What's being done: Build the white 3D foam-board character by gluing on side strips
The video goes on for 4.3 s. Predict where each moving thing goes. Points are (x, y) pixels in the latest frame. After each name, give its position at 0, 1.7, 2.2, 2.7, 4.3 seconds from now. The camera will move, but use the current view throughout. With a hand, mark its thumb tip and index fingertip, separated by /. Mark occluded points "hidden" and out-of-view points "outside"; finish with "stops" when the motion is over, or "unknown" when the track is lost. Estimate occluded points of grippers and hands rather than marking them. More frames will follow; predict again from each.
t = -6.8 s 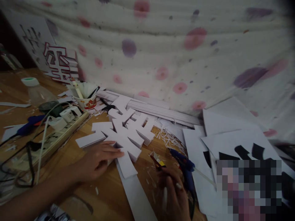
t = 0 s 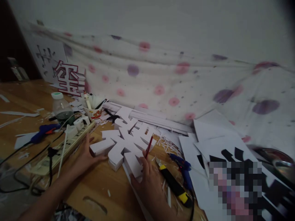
white 3D foam-board character: (124, 140) (129, 108) (131, 110) (126, 115) (128, 116)
red pencil: (148, 149) (164, 152) (153, 149) (150, 147) (99, 105)
yellow and black utility knife: (173, 184) (173, 184) (173, 184) (173, 184) (166, 173)
left hand: (106, 156)/(90, 132) (115, 119)/(117, 119) (120, 124)/(124, 124) (121, 129)/(118, 127) (101, 112)/(93, 106)
right hand: (137, 174)/(138, 159) (164, 171)/(159, 164) (157, 162)/(154, 156) (153, 160)/(148, 161) (168, 190)/(162, 177)

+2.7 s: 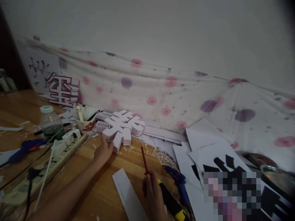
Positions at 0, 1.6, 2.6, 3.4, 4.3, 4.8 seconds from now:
red pencil: (144, 160) (91, 117) stops
yellow and black utility knife: (170, 200) (162, 189) (163, 180) (135, 180) stops
white foam-board strip: (129, 196) (129, 196) (143, 195) (136, 168) (133, 165) (134, 165)
left hand: (114, 141)/(111, 139) (94, 124)/(85, 118) (124, 199)/(128, 175) (125, 189)/(130, 181) (127, 190)/(131, 183) (127, 189)/(130, 184)
right hand: (148, 175)/(142, 175) (164, 209)/(158, 194) (166, 188)/(163, 175) (139, 188)/(135, 172) (142, 191)/(135, 174) (133, 192)/(133, 180)

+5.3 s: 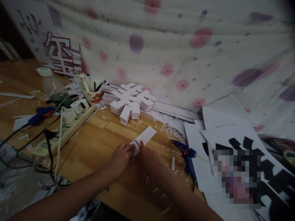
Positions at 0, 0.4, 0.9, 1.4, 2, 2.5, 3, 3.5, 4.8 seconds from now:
yellow and black utility knife: (140, 148) (140, 149) (141, 151) (142, 153) (146, 159) (158, 156) stops
white foam-board strip: (144, 138) (144, 138) (144, 138) (144, 138) (143, 140) (140, 137) (151, 139) (149, 140) (161, 128)
left hand: (136, 154)/(138, 151) (136, 154)/(138, 151) (135, 154)/(138, 151) (135, 154)/(137, 151) (135, 154)/(137, 151) (131, 150)/(133, 139) (137, 155)/(135, 141) (137, 156)/(134, 140) (136, 152)/(135, 135)
right hand: (140, 157)/(140, 148) (144, 157)/(141, 142) unknown

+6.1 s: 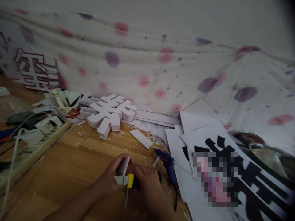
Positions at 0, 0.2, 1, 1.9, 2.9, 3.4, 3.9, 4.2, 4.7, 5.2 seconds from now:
left hand: (129, 182)/(129, 160) (126, 165)/(126, 160) (126, 162)/(127, 159) (131, 178)/(129, 160) (131, 182)/(128, 161) (128, 176)/(127, 161) (129, 179)/(127, 160) stops
right hand: (131, 182)/(129, 174) (127, 187)/(128, 177) (126, 187)/(129, 176) (130, 181)/(128, 178) (131, 180)/(131, 178) (130, 180)/(129, 178) (129, 182)/(128, 176) (132, 181)/(128, 175) stops

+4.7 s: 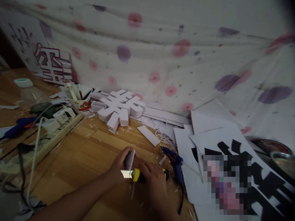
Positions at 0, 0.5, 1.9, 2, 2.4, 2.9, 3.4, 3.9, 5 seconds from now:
yellow and black utility knife: (142, 176) (142, 177) (143, 177) (144, 177) (145, 175) (148, 172) (144, 175) (151, 170) (151, 170)
small white foam-board piece: (130, 160) (130, 161) (131, 164) (132, 163) (132, 163) (132, 164) (131, 166) (130, 170) (131, 173)
left hand: (138, 171)/(134, 155) (138, 173)/(135, 155) (136, 173)/(137, 159) (137, 174)/(137, 160) (137, 172)/(137, 159) (132, 170)/(136, 159) (135, 173)/(137, 161) (131, 175)/(137, 161) (132, 178)/(138, 165)
right hand: (139, 173)/(137, 170) (137, 173)/(138, 172) (138, 174)/(138, 172) (139, 173)/(139, 172) (141, 170)/(140, 168) (147, 170)/(143, 167) (140, 172)/(136, 167) (148, 169)/(145, 165) (149, 169)/(146, 164)

